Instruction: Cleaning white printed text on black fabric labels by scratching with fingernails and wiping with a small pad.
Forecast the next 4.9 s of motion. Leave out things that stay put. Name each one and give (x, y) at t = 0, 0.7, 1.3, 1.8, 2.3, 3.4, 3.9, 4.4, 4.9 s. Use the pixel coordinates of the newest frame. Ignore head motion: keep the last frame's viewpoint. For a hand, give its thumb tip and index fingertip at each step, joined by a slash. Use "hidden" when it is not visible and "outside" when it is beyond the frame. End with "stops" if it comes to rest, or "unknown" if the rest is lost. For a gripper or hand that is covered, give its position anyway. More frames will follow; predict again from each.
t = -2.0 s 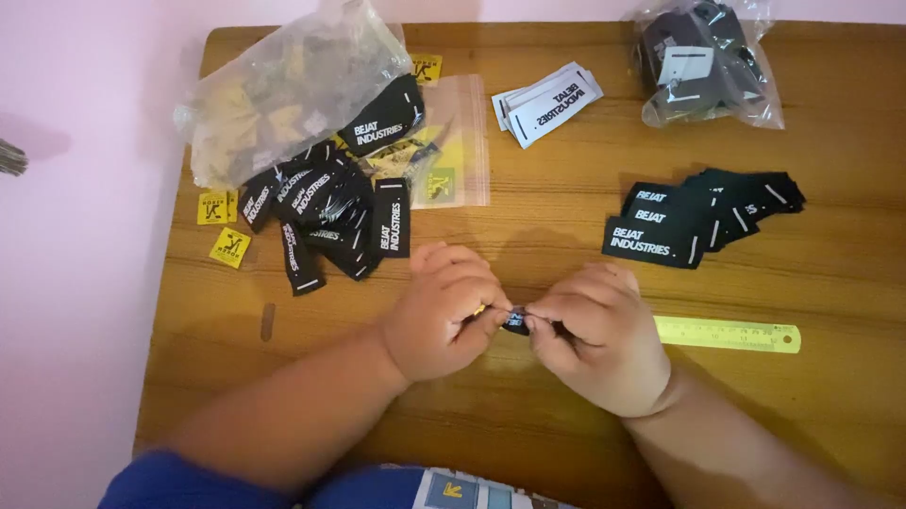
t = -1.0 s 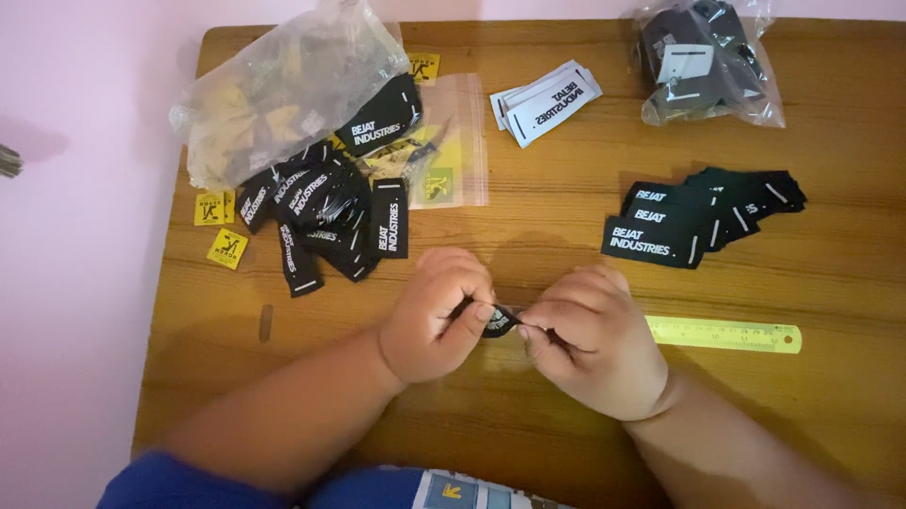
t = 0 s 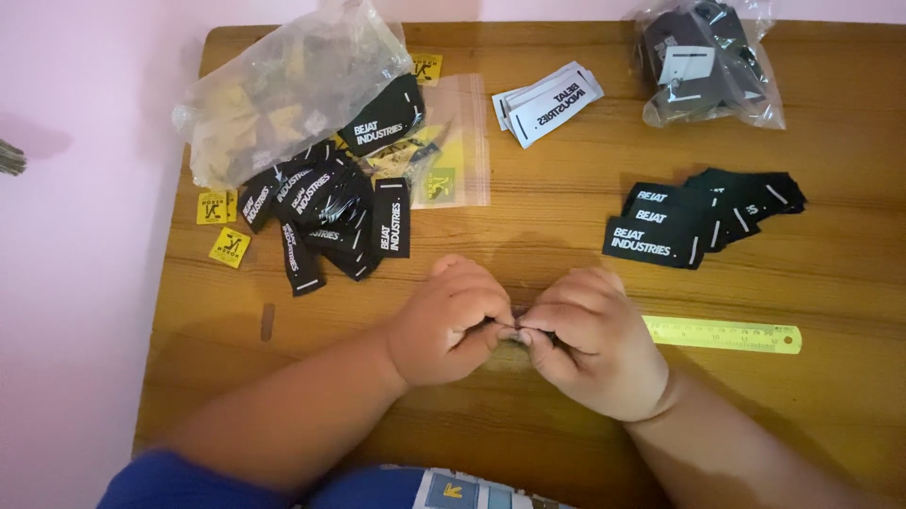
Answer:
black fabric label with white text: (511, 332) (492, 308) (518, 329) (517, 323) (514, 323) (514, 329) (504, 323) (506, 331) (500, 318)
left hand: (513, 324)/(508, 330) (466, 275)/(458, 263) (517, 324)/(512, 330) (511, 336)/(503, 338) (504, 329)/(501, 332) (522, 342)/(523, 326) (519, 329)/(513, 318) (517, 337)/(511, 338) (470, 298)/(476, 312)

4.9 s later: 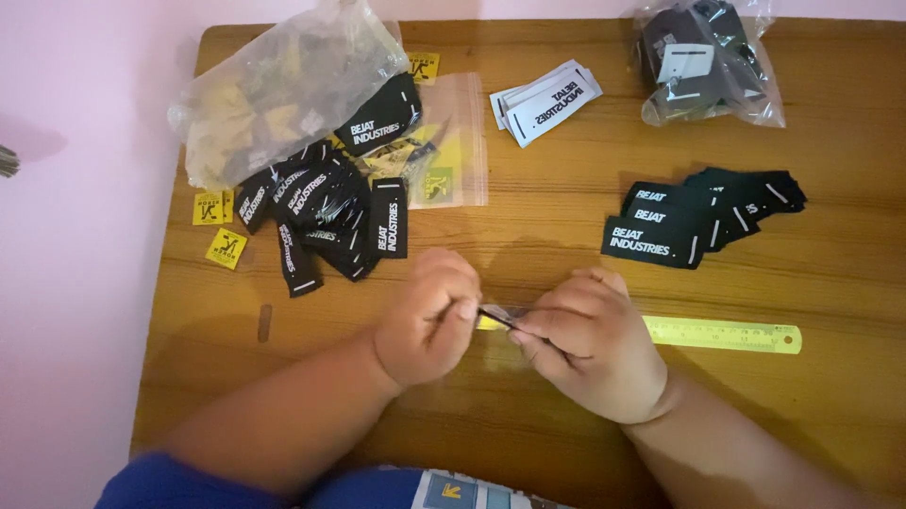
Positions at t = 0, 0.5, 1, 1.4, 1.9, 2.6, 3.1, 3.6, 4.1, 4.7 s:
black fabric label with white text: (498, 318) (498, 307) (495, 315) (510, 313) (516, 325) (503, 324) (506, 326) (501, 324) (513, 325) (509, 324)
left hand: (469, 298)/(475, 312) (473, 296)/(478, 302) (465, 291)/(472, 301) (490, 304)/(493, 282) (502, 324)/(503, 327) (491, 311)/(488, 325) (492, 313)/(499, 313) (507, 336)/(512, 327) stops
right hand: (514, 334)/(520, 334) (518, 328)/(533, 279) (517, 335)/(525, 330) (520, 326)/(526, 323) (516, 339)/(519, 334) (518, 333)/(520, 334) (512, 339)/(521, 321) (520, 332)/(521, 330) (519, 333)/(521, 319) (517, 333)/(519, 333)

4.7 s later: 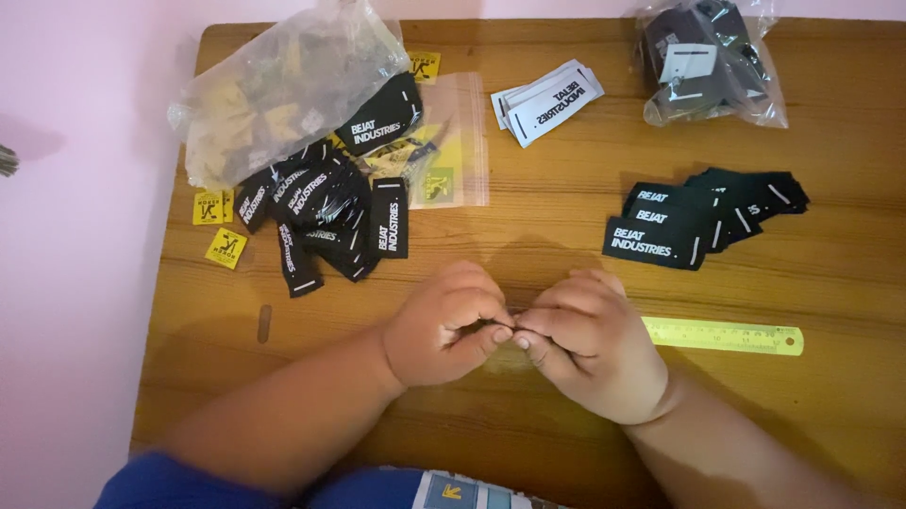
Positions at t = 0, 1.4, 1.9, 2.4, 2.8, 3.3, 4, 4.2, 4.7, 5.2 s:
left hand: (508, 333)/(512, 330) (511, 325)/(516, 321) (499, 315)/(504, 317) (500, 324)/(506, 323) (493, 321)/(500, 321) (509, 340)/(514, 338) (492, 326)/(495, 325) (480, 317)/(486, 321) (470, 296)/(473, 294) (519, 351)/(537, 325)

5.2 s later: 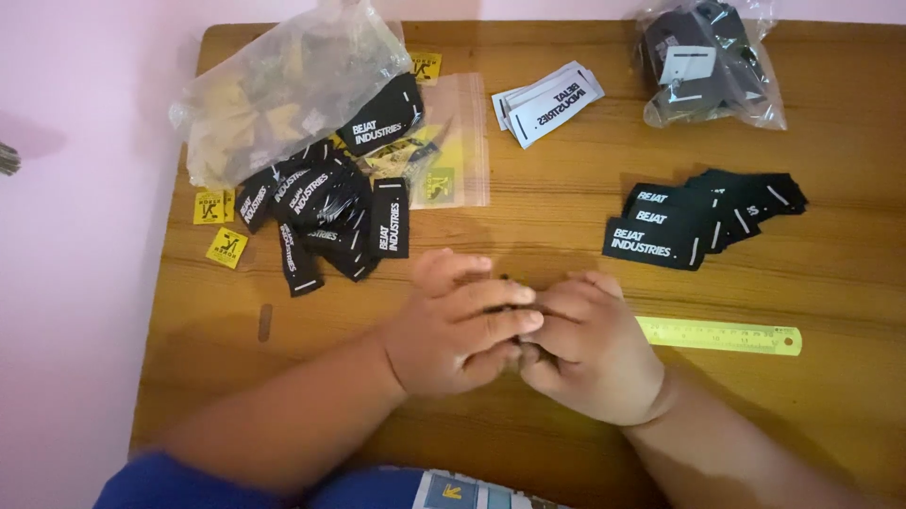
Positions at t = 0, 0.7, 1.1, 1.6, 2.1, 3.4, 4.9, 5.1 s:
black fabric label with white text: (518, 336) (514, 317) (506, 323) (507, 318) (521, 337) (694, 237) stops
black fabric label with white text: (389, 218) (389, 218) (389, 218) (389, 218) (389, 218) (389, 218) (513, 302) (513, 310)
left hand: (520, 350)/(538, 324) (496, 309)/(497, 318) (514, 337)/(519, 310) (497, 314)/(496, 319) (502, 326)/(501, 322) (509, 323)/(508, 313) (495, 305)/(488, 294) (500, 318)/(482, 304)
right hand: (522, 334)/(524, 332) (518, 331)/(522, 311) (525, 323)/(524, 326) (520, 323)/(523, 329) (525, 327)/(538, 326) (618, 259)/(674, 209) (530, 309)/(537, 298) (533, 303)/(538, 306)

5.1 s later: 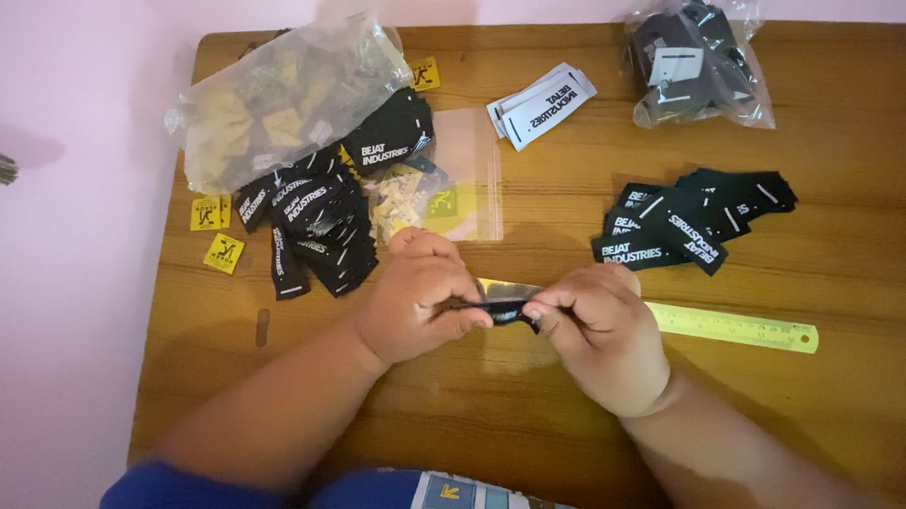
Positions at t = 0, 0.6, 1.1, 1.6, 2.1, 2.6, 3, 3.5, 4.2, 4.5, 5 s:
black fabric label with white text: (507, 311) (502, 296) (495, 324) (510, 327) (551, 310) (508, 327) (498, 304) stops
left hand: (496, 320)/(478, 306) (477, 289)/(454, 300) (492, 354)/(464, 340) (498, 362)/(481, 336) (393, 223)/(397, 229) (491, 318)/(502, 311) (472, 300)/(473, 293) (504, 378)/(507, 317) (506, 387)/(514, 329) stops
right hand: (528, 304)/(533, 307) (542, 291)/(554, 303) (511, 332)/(515, 300) (515, 325)/(514, 318) (576, 289)/(571, 279) (514, 324)/(517, 300) (537, 316)/(541, 302) (530, 325)/(555, 335) (592, 291)/(583, 269) (603, 285)/(583, 270) (599, 283)/(577, 274)

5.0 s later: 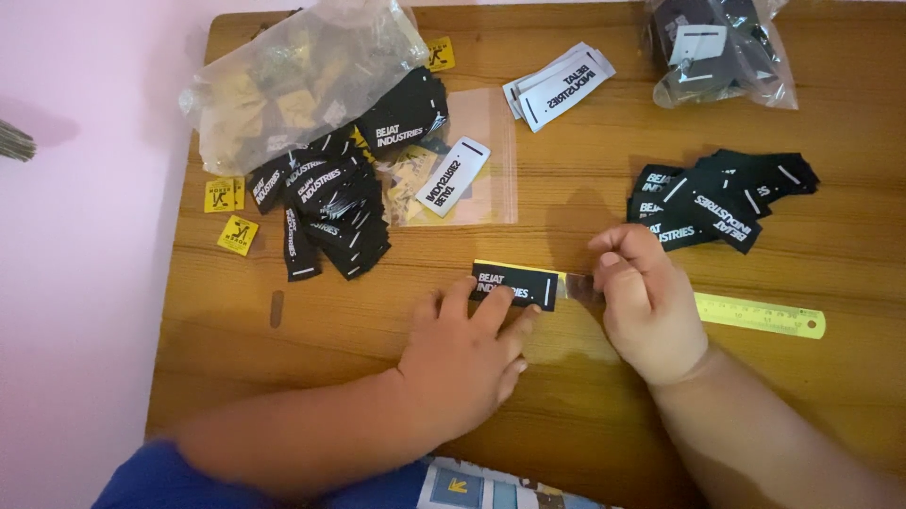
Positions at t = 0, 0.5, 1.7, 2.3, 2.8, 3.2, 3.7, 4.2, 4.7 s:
black fabric label with white text: (514, 286) (515, 286) (515, 286) (514, 286) (512, 284) (496, 295) (489, 282) (492, 289) (491, 292)
left hand: (523, 368)/(532, 312) (524, 367)/(537, 311) (524, 367)/(533, 311) (524, 367)/(532, 312) (521, 365)/(524, 309) (525, 375)/(520, 304) (525, 373)/(497, 288) (522, 376)/(502, 294) (523, 374)/(507, 290)
right hand: (616, 263)/(594, 254) (609, 261)/(591, 259) (599, 262)/(588, 260) (576, 277)/(567, 257) (553, 290)/(554, 265) (559, 284)/(567, 297) (556, 283)/(560, 290) (549, 288)/(547, 275) (548, 298)/(538, 277)

